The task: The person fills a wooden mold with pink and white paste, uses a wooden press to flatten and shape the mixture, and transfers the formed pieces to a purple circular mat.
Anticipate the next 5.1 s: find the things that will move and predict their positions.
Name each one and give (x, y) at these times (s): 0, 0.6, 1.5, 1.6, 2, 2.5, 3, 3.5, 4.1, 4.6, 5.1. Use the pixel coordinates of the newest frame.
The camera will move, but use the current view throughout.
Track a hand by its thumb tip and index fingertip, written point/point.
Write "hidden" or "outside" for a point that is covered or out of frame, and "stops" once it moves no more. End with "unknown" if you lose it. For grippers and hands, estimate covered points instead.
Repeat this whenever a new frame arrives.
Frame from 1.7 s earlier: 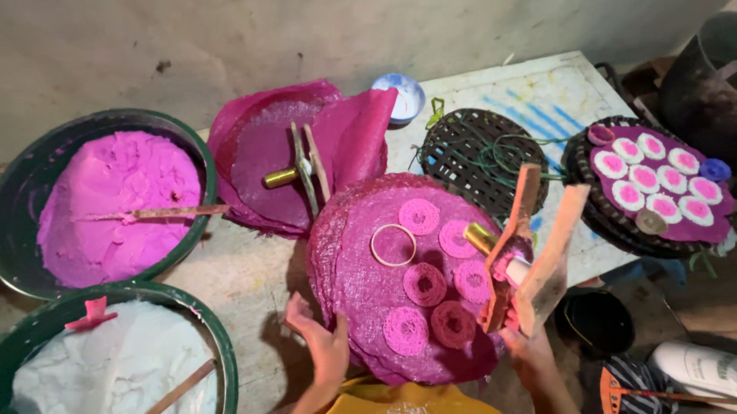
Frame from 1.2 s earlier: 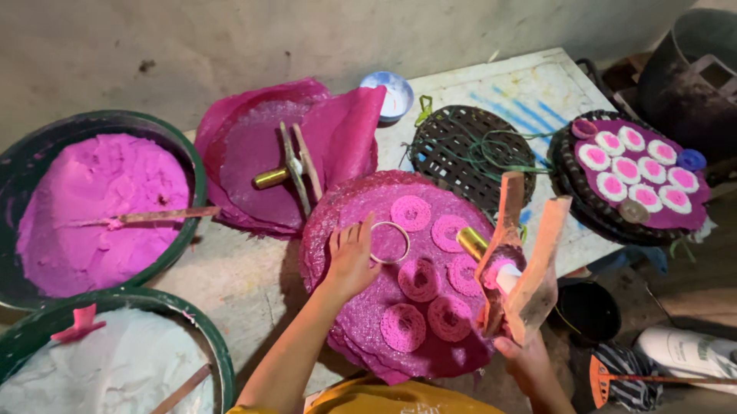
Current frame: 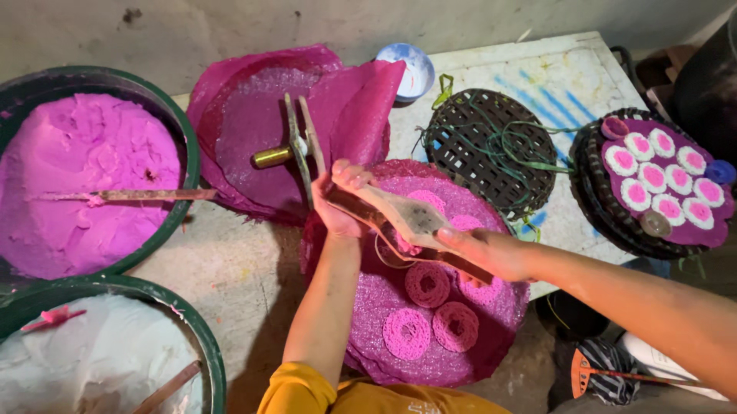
wooden press with brass nozzle and pink dough: (409, 225) (401, 218) (509, 230) (525, 237) (514, 249) (472, 264) (407, 291) (380, 283) (369, 275) (477, 252) (521, 290)
thin pale ring mold: (395, 251) (395, 251) (397, 247) (392, 248) (368, 288) (371, 289) (367, 303) (367, 303) (367, 303) (378, 296) (381, 288)
left hand: (323, 175)/(336, 174) (317, 158)/(334, 162) (394, 274)/(390, 211) (388, 278)/(379, 213) (372, 320)/(358, 249) (373, 318)/(364, 250) (288, 236)/(343, 219) (258, 235)/(293, 245) (256, 220)/(289, 239) (396, 283)/(381, 257) (398, 290)/(396, 283)
right hand: (447, 230)/(461, 278) (433, 231)/(447, 263) (560, 271)/(495, 262) (573, 280)/(507, 268) (562, 294)/(499, 286) (517, 301)/(463, 300) (457, 296)/(449, 335) (411, 287)/(427, 317) (400, 283)/(399, 291) (520, 290)/(485, 289) (554, 345)/(508, 347)

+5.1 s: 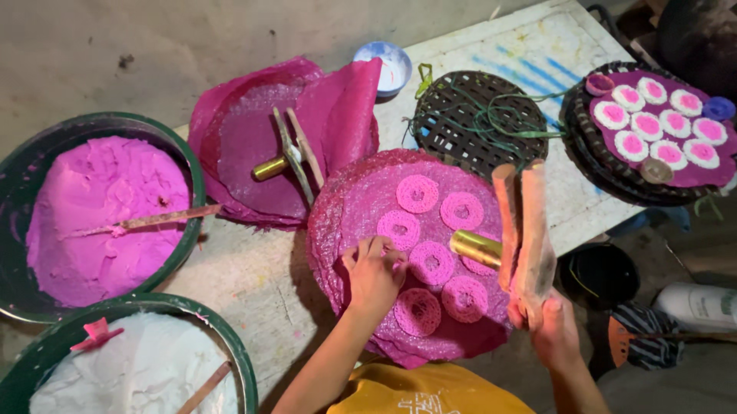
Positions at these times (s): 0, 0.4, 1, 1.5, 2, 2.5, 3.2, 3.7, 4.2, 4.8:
wooden press with brass nozzle and pink dough: (523, 251) (529, 252) (526, 253) (522, 249) (524, 245) outside outside outside outside outside
thin pale ring mold: (389, 267) (386, 274) (381, 275) (375, 243) (376, 196) (372, 203) stops
wooden-handled knife with pink paste: (145, 222) (145, 222) (145, 222) (145, 222) (145, 222) (145, 222) (145, 222) (114, 219) (75, 170) (72, 254)
left hand: (406, 267)/(403, 261) (392, 263)/(393, 260) (381, 289)/(384, 254) (382, 274)/(361, 214) (400, 221)/(368, 151) outside/(394, 351) outside (32, 396)/(34, 379) outside outside
right hand: (559, 297)/(518, 308) (565, 299)/(523, 308) (561, 298)/(521, 311) (551, 290)/(514, 304) (540, 293)/(514, 295) (431, 365)/(406, 342) (267, 327)/(256, 316) (124, 228)/(89, 197) (71, 177)/(81, 177) (76, 258)/(54, 263)

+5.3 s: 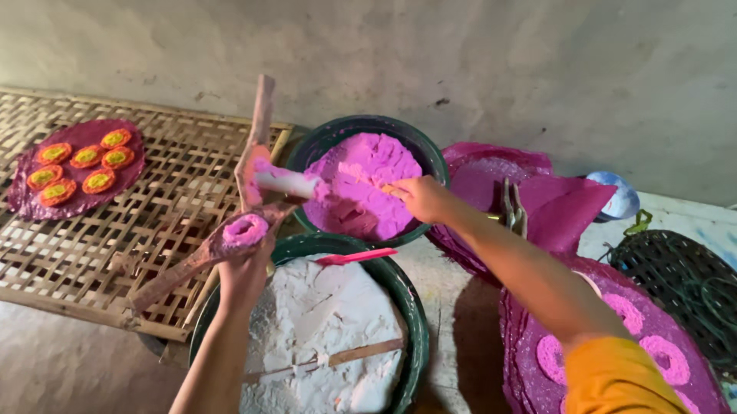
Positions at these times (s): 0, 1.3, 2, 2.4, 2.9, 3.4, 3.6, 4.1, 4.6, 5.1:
wooden press with brass nozzle and pink dough: (249, 213) (342, 238) (449, 233) (469, 219) (491, 244) (488, 244) (482, 243) (454, 186) (417, 157) (533, 229)
wooden-handled knife with pink paste: (385, 187) (420, 244) (485, 250) (511, 266) (536, 264) (547, 270) (520, 280) (480, 264) (458, 264) (375, 196)
left hand: (268, 234)/(264, 224) (357, 260)/(343, 225) (455, 242)/(444, 213) (482, 238)/(482, 206) (501, 265)/(500, 222) (499, 263)/(499, 235) (491, 260)/(492, 228) (459, 210)/(461, 178) (425, 180)/(400, 128) (493, 282)/(509, 262)
right hand: (388, 189)/(388, 185) (453, 246)/(433, 243) (543, 292)/(528, 261) (553, 294)/(544, 269) (560, 289)/(543, 281) (579, 290)/(560, 267) (549, 284)/(536, 265) (522, 286)/(510, 264) (497, 277)/(483, 260) (622, 176)/(545, 140)

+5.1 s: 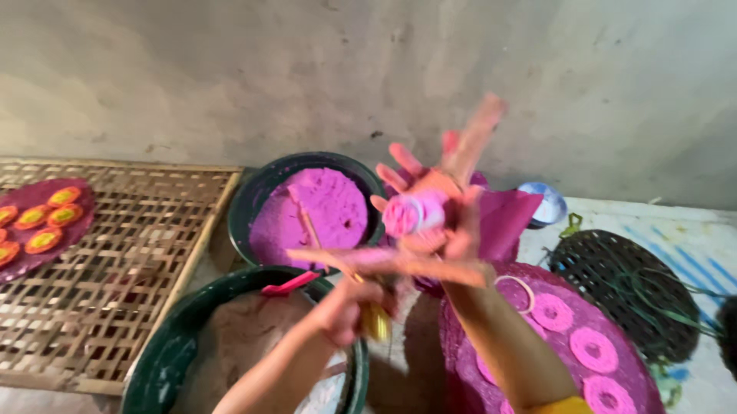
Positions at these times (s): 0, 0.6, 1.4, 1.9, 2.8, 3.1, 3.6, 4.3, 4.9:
wooden press with brass nozzle and pink dough: (409, 241) (701, 399) outside (601, 379) (698, 367) (687, 365) (626, 339) (543, 289) (535, 287)
thin pale ring mold: (514, 296) (514, 296) (514, 296) (514, 296) (514, 296) (486, 343) stops
round purple mat with pink dough rings: (553, 347) (553, 347) (553, 347) (553, 347) (559, 378) stops
left hand: (385, 297)/(402, 275) outside/(616, 378) outside (542, 385)/(559, 352) (484, 381)/(453, 329) (502, 369)/(488, 305) (514, 343)/(489, 288) (449, 253)/(463, 250) (451, 246)/(464, 248)
right hand: (464, 186)/(403, 161) (728, 339)/(623, 287) outside outside/(579, 396) outside/(630, 392) outside/(621, 393) outside/(589, 386) (572, 320)/(565, 365) (558, 320)/(567, 356)

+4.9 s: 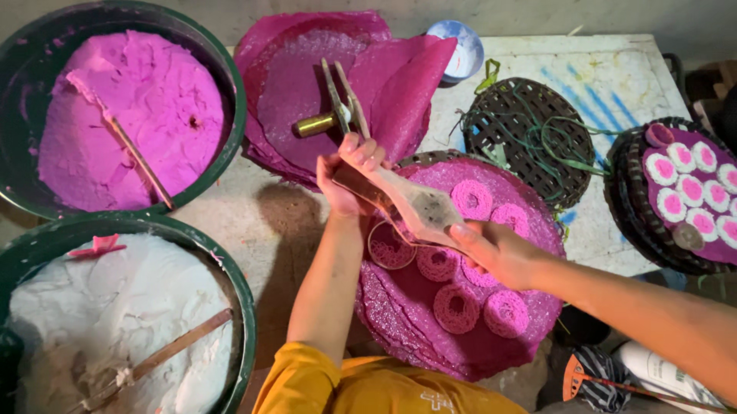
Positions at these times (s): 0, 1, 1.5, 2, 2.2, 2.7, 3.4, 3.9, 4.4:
wooden press with brass nozzle and pink dough: (419, 214) (399, 93) (395, 105) stops
wooden press with brass nozzle and white dough: (343, 112) (343, 112) (340, 122) (414, 229) (431, 233) (418, 218) (448, 193) (456, 219) (467, 238)
left hand: (329, 155)/(347, 155) (303, 276)/(310, 261) (309, 295)/(317, 283) (280, 159)/(334, 133) (312, 157)/(344, 176) (315, 154)/(338, 174) (368, 122)/(387, 141) (372, 143)/(391, 164) (387, 164)/(404, 183)
right hand: (457, 228)/(467, 260) (408, 113)/(438, 117) (343, 133)/(346, 141) (461, 248)/(438, 240) (469, 228)/(462, 264) (450, 219)/(451, 240) (476, 203)/(471, 212) (485, 227)/(477, 243) (497, 247)/(490, 249)

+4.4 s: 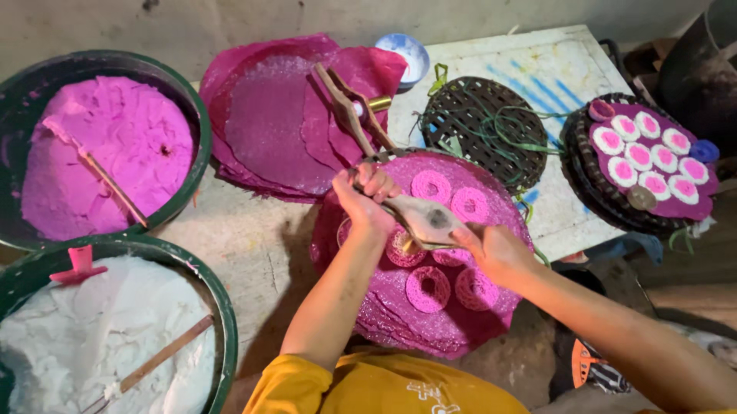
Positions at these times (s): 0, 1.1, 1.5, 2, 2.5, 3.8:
wooden press with brass nozzle and white dough: (424, 222) (512, 217) (509, 207) (386, 392) outside outside
thin pale ring mold: (350, 235) (358, 242) (282, 229) (266, 247) stops
wooden-handled knife with white paste: (145, 369) (145, 369) (145, 369) (145, 369) (145, 369) (84, 361)
left hand: (345, 166)/(363, 181) (369, 270)/(343, 208) (314, 244)/(258, 207) (381, 361)/(390, 339) outside outside
right hand: (458, 229)/(455, 234) (536, 253)/(497, 263) (522, 255)/(489, 261) (443, 386)/(426, 357) outside (56, 380)/(54, 376)

